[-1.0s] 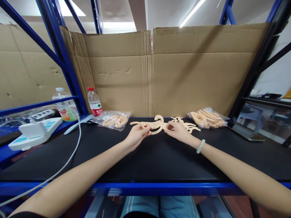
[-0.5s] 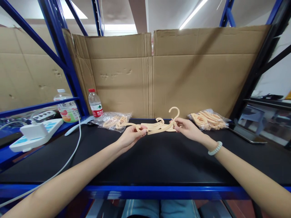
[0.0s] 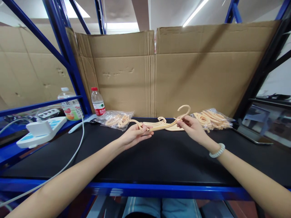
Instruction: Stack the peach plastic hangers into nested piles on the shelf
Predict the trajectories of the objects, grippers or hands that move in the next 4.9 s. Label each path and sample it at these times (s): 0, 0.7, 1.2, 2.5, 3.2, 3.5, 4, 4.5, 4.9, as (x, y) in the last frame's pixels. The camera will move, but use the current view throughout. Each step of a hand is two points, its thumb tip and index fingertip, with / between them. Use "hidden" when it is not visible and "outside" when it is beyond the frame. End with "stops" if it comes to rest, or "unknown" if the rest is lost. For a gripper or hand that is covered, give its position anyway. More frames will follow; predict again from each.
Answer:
peach plastic hanger: (176, 122) (176, 124) (174, 127) (173, 132) (168, 131) (168, 132) (169, 135) (170, 144) (168, 136)
peach hanger end piece: (137, 123) (140, 126) (136, 125) (138, 130) (137, 130) (136, 131) (133, 135) (132, 138) (131, 137)
left hand: (149, 128)/(147, 130) (151, 135)/(146, 134) (149, 131)/(142, 131) (159, 150)/(161, 141) (158, 150)/(158, 139) (158, 149)/(159, 139) (153, 145)/(155, 140) (154, 145)/(153, 147) (145, 138)/(151, 141)
right hand: (178, 121)/(176, 123) (177, 124)/(175, 125) (174, 127)/(173, 128) (170, 132)/(172, 124) (168, 132)/(167, 125) (169, 132)/(167, 129) (179, 138)/(178, 140) (182, 148)/(182, 147) (177, 141)/(179, 141)

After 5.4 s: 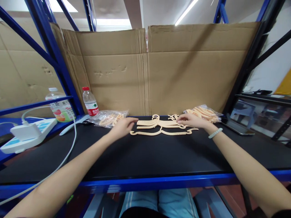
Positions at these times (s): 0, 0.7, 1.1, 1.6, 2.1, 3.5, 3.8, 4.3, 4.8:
peach hanger end piece: hidden hidden hidden hidden hidden hidden (178, 117) (178, 110) (147, 124)
left hand: (134, 123)/(139, 121) (123, 132)/(123, 133) (124, 132)/(124, 133) (124, 132)/(123, 133) (124, 132)/(123, 133) (127, 125)/(134, 123) (126, 125)/(134, 124) (131, 123)/(136, 123) (151, 131)/(153, 132)
right hand: (178, 123)/(178, 124) (196, 132)/(196, 130) (196, 131)/(196, 131) (197, 132)/(198, 131) (197, 133)/(198, 131) (180, 118)/(177, 118) (179, 119)/(175, 120) (179, 110)/(177, 110) (153, 133)/(153, 136)

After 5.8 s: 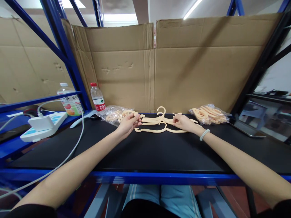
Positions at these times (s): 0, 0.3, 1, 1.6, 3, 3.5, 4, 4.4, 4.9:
peach plastic hanger: (163, 118) (166, 125) (170, 112) (171, 111) (170, 112) (168, 111) (164, 113) (166, 112) (167, 113)
left hand: (141, 115)/(139, 117) (142, 116)/(140, 117) (144, 118)/(142, 118) (147, 121)/(144, 122) (144, 124)/(139, 121) (142, 125)/(138, 120) (139, 123)/(136, 120) (141, 123)/(137, 119) (141, 120)/(139, 119)
right hand: (174, 123)/(175, 124) (177, 122)/(176, 122) (181, 117)/(174, 117) (175, 117)/(174, 117) (174, 117)/(171, 116) (174, 117)/(170, 116) (169, 120)/(166, 119) (171, 120)/(168, 118) (171, 118)/(168, 117)

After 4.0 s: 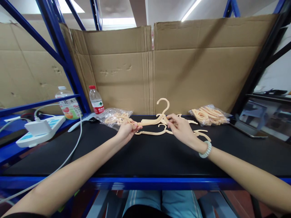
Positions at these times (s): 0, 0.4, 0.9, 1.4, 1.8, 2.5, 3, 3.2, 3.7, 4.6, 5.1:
peach plastic hanger: (163, 115) (165, 114) (166, 115) (165, 120) (173, 115) (172, 118) (171, 121) (170, 121) (174, 115) (173, 115) (168, 128)
peach hanger end piece: (130, 121) (128, 121) (130, 119) (136, 121) (135, 117) (136, 116) (137, 117) (136, 118) (133, 121) (135, 123) (129, 136)
left hand: (138, 126)/(135, 123) (140, 125)/(136, 122) (140, 122)/(138, 122) (151, 127)/(147, 127) (146, 122)/(145, 124) (145, 124)/(141, 125) (147, 128)/(141, 126) (148, 127)/(141, 126) (145, 124)/(143, 124) (130, 117)/(126, 110) (150, 139)/(153, 139)
right hand: (169, 122)/(165, 121) (170, 122)/(167, 120) (170, 120)/(167, 119) (165, 121)/(164, 124) (170, 117)/(172, 119) (171, 118)/(170, 121) (170, 121)/(169, 123) (169, 121)/(168, 124) (171, 116)/(171, 119) (171, 116)/(170, 117) (168, 129)/(168, 123)

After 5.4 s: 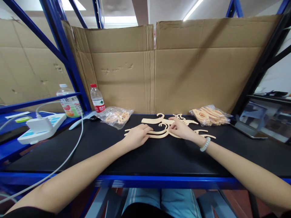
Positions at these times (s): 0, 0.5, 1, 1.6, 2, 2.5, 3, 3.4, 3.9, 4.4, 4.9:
peach hanger end piece: (130, 134) (137, 135) (136, 133) stops
left hand: (148, 134)/(153, 132) (138, 133)/(139, 133) (135, 134)/(138, 132) (132, 131)/(137, 131) (139, 130)/(141, 128) (147, 135)/(148, 133) (137, 118)/(140, 117) (135, 119)/(139, 117) (133, 121)/(139, 119) (133, 121)/(139, 119) (140, 123)/(143, 123)
right hand: (170, 130)/(167, 120) (188, 127)/(184, 125) (204, 138)/(195, 131) (207, 138)/(196, 131) (191, 128)/(187, 125) (176, 138)/(175, 132) (180, 118)/(180, 120) (186, 114)/(187, 117) (189, 116)/(188, 118) (190, 116)/(190, 119) (187, 116)/(185, 118)

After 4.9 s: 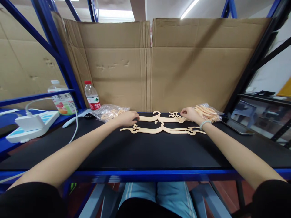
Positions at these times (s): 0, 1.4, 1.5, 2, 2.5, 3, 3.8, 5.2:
peach plastic hanger: (159, 117) (159, 117) (159, 117) (159, 118) (159, 118) (159, 116) (166, 112) (162, 113)
peach hanger end piece: hidden (174, 108) (169, 106) (152, 113) (143, 108) (131, 105) (129, 116) (127, 119)
left hand: (136, 120)/(139, 121) (142, 118)/(144, 116) (146, 115)/(147, 113) (150, 120)/(150, 119) (142, 116)/(143, 115) (137, 113)/(138, 109) (139, 121)/(136, 121) (136, 124)/(131, 122)
right hand: (182, 114)/(181, 115) (174, 111)/(174, 112) (169, 109)/(169, 111) (147, 118)/(147, 119) (166, 119)/(162, 119) (167, 119)/(167, 120) (172, 119)/(171, 119) (170, 119)/(167, 119)

